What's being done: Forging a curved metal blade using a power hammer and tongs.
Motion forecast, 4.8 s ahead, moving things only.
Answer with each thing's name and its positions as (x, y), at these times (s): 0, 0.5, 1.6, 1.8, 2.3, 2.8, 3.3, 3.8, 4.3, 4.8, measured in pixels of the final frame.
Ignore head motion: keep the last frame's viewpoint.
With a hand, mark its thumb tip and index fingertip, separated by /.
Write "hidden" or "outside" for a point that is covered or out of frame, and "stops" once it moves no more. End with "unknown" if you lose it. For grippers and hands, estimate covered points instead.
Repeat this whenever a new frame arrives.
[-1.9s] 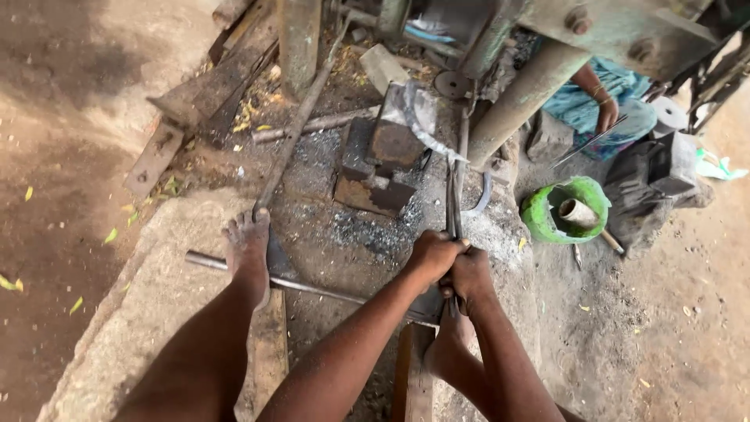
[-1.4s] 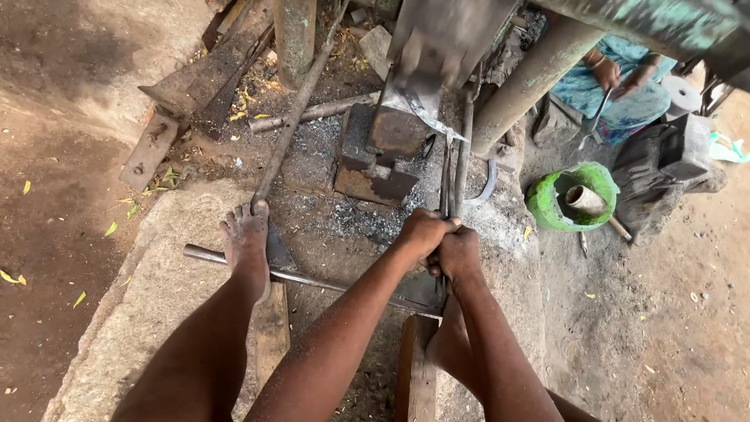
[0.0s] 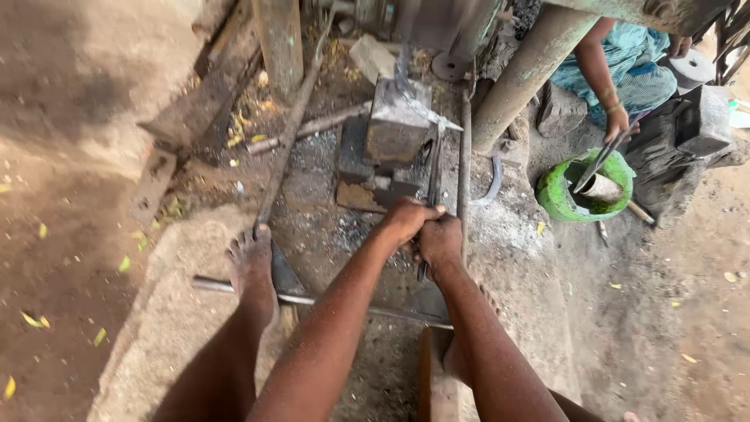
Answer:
long metal tongs: (432, 188) (435, 188) (471, 208) (477, 209) (488, 215) (498, 238) (480, 228) (477, 210) (470, 198) (462, 187)
curved metal blade: (414, 103) (427, 116) (440, 132) (436, 129) (443, 132) (438, 145) (422, 141) (426, 125) (427, 119) (413, 106)
left hand: (441, 210)/(436, 223) (440, 212)/(433, 228) (483, 229)/(483, 239) (487, 229)/(489, 238) (502, 231)/(503, 239) (518, 254)/(521, 264) (504, 252)/(499, 259) (494, 229)/(496, 238) (488, 219)/(489, 230) (476, 206)/(474, 215)
right hand: (423, 221)/(416, 230) (426, 223)/(418, 232) (462, 242)/(459, 257) (469, 245)/(469, 259) (484, 248)/(483, 263) (498, 273)/(497, 285) (485, 268)/(484, 275) (477, 244)/(477, 254) (469, 235)/(468, 245) (456, 221)/(458, 233)

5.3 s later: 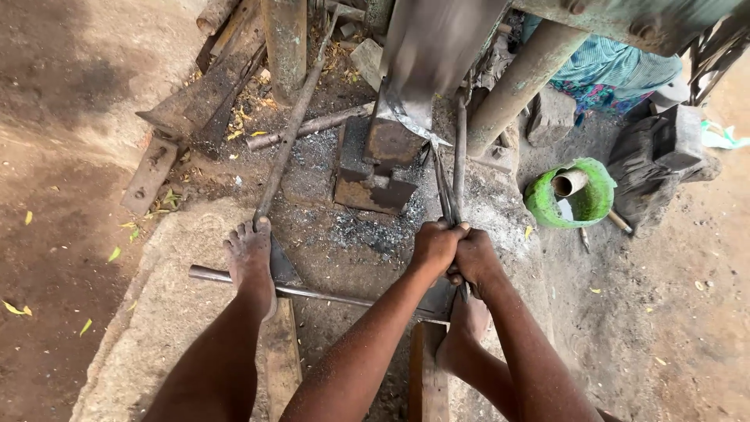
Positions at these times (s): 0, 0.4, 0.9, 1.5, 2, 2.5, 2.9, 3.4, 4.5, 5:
long metal tongs: (448, 205) (456, 214) (466, 226) (477, 248) (466, 234) (455, 222) (448, 217) (446, 210) (450, 211) (460, 218)
curved metal blade: (405, 121) (403, 130) (399, 137) (410, 148) (406, 139) (405, 130) (400, 126) (408, 127) (407, 126) (400, 128)
left hand: (466, 227)/(466, 236) (476, 234)/(476, 244) (491, 245)/(489, 259) (499, 269)/(495, 285) (488, 255)/(484, 267) (476, 244)/(473, 254) (465, 239)/(465, 250) (463, 233)/(463, 243) (468, 232)/(467, 244) (480, 239)/(480, 249)
right hand: (447, 241)/(447, 253) (459, 253)/(457, 259) (474, 269)/(472, 275) (482, 288)/(479, 296) (468, 276)/(467, 284) (454, 261)/(456, 268) (447, 256)/(447, 265) (442, 249)/(443, 258) (449, 249)/(449, 260) (463, 257)/(462, 265)

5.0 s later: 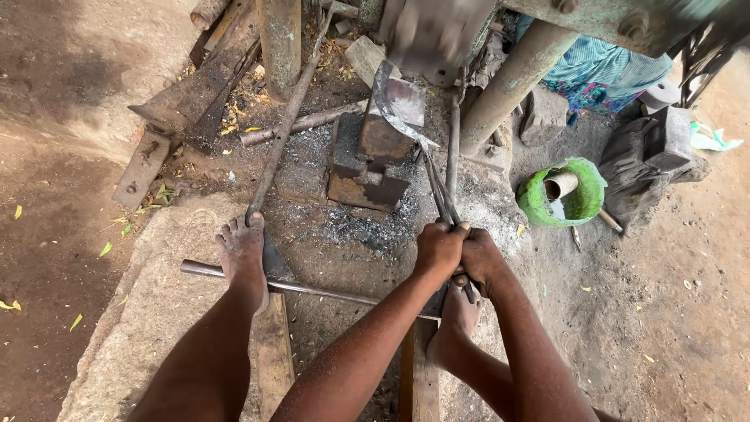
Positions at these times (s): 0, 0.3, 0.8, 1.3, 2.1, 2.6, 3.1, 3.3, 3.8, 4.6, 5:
long metal tongs: (446, 207) (450, 209) (454, 218) (456, 224) (458, 238) (453, 227) (449, 215) (445, 210) (442, 210) (453, 225) (446, 216)
curved metal blade: (391, 118) (396, 124) (392, 127) (390, 126) (419, 136) (425, 133) (426, 123) (428, 127) (409, 117) (406, 130) (405, 123)
left hand: (465, 227)/(464, 237) (469, 228)/(468, 239) (475, 233)/(473, 246) (478, 240)/(476, 259) (475, 260)/(474, 274) (468, 247)/(467, 260) (460, 234)/(459, 244) (456, 226)/(454, 239) (452, 227)/(452, 239) (473, 240)/(473, 254) (463, 235)/(463, 251)
right hand: (448, 244)/(447, 252) (454, 246)/(451, 254) (458, 252)/(457, 261) (461, 261)/(461, 270) (455, 273)/(451, 285) (449, 260)/(444, 274) (440, 247)/(436, 258) (436, 239)/(432, 252) (437, 238)/(432, 249) (455, 256)/(452, 271) (445, 251)/(441, 262)

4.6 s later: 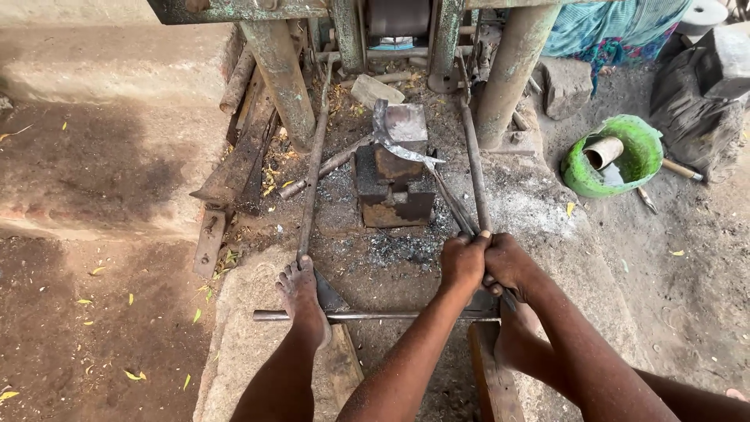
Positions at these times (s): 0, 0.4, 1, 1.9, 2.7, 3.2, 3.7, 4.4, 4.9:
long metal tongs: (462, 220) (454, 213) (443, 204) (405, 209) (406, 202) (412, 200) (411, 196) (403, 193) (392, 207)
curved metal blade: (390, 144) (389, 137) (397, 141) (390, 144) (394, 141) (409, 126) (407, 124) (391, 123) (380, 149)
left hand: (485, 230)/(491, 244) (475, 228)/(480, 243) (439, 214)/(438, 222) (418, 212)/(418, 227) (424, 209)/(425, 224) (428, 210)/(432, 217) (427, 207)/(431, 211) (420, 201)/(423, 216) (404, 211)/(411, 222)
right hand: (472, 251)/(473, 266) (463, 248)/(462, 260) (443, 226)/(442, 234) (419, 251)/(412, 265) (425, 255)/(427, 261) (428, 257)/(432, 261) (433, 244)/(436, 255) (428, 241)/(431, 251) (413, 262)/(419, 275)

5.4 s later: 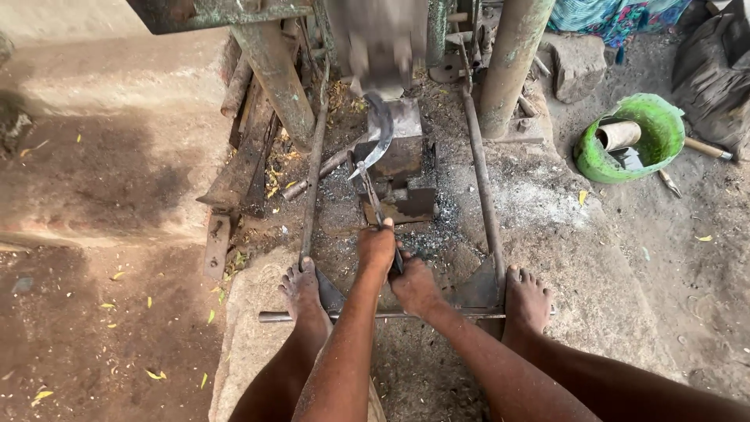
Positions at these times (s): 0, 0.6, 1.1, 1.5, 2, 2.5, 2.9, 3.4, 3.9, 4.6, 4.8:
long metal tongs: (377, 212) (369, 224) (367, 235) (368, 248) (371, 256) (383, 241) (384, 235) (388, 234) (392, 223) (393, 217) (392, 211)
curved metal blade: (384, 140) (384, 142) (384, 151) (389, 160) (395, 164) (404, 155) (403, 156) (404, 146) (403, 138) (402, 136) (398, 142)
left hand: (388, 217)/(393, 230) (379, 228)/(381, 242) (373, 244)/(374, 259) (377, 260)/(378, 273) (379, 270)/(382, 280) (389, 253)/(392, 267) (388, 250)/(395, 260) (398, 255)/(404, 262) (404, 250)/(409, 253) (410, 236)/(413, 245) (410, 236)/(413, 243)
right hand: (394, 271)/(397, 268) (380, 283)/(380, 272) (375, 305)/(372, 300) (376, 322)/(373, 316) (376, 333)/(373, 333) (385, 306)/(386, 307) (387, 299)/(387, 301) (392, 290)/(392, 298) (398, 281)/(397, 282) (402, 275)/(402, 273) (401, 273)/(401, 275)

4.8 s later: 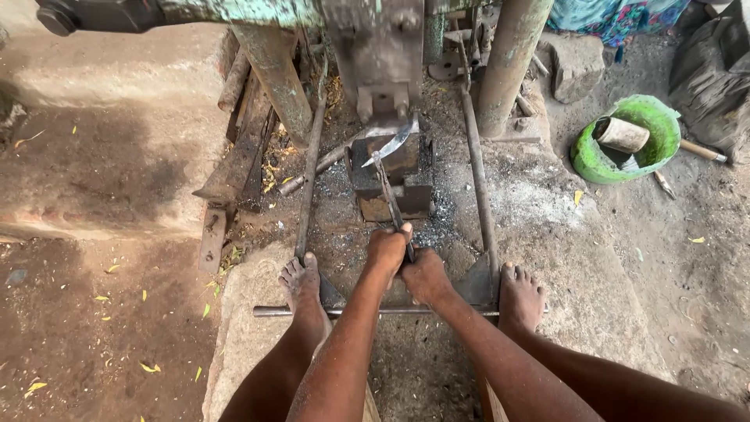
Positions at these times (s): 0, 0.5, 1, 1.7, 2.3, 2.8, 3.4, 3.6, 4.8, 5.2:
long metal tongs: (393, 206) (400, 204) (406, 199) (411, 191) (407, 186) (407, 188) (390, 208) (385, 214) (369, 234) (366, 250)
curved metal blade: (398, 138) (408, 125) (408, 125) (407, 119) (386, 132) (395, 121) (381, 146) (390, 140) (390, 151) (394, 157)
left hand: (409, 231)/(413, 238) (418, 222)/(421, 230) (425, 218)/(428, 228) (430, 203)/(432, 214) (432, 193)/(434, 207) (429, 196)/(430, 211) (412, 221)/(411, 231) (407, 227)/(407, 236) (385, 256)/(383, 269) (377, 276)/(382, 278)
right hand: (400, 267)/(401, 269) (415, 261)/(411, 260) (419, 258)/(418, 263) (427, 248)/(431, 254) (437, 234)/(437, 240) (437, 239)/(436, 246) (412, 264)/(415, 274) (404, 273)/(409, 282) (379, 297)/(382, 301) (372, 315)/(368, 312)

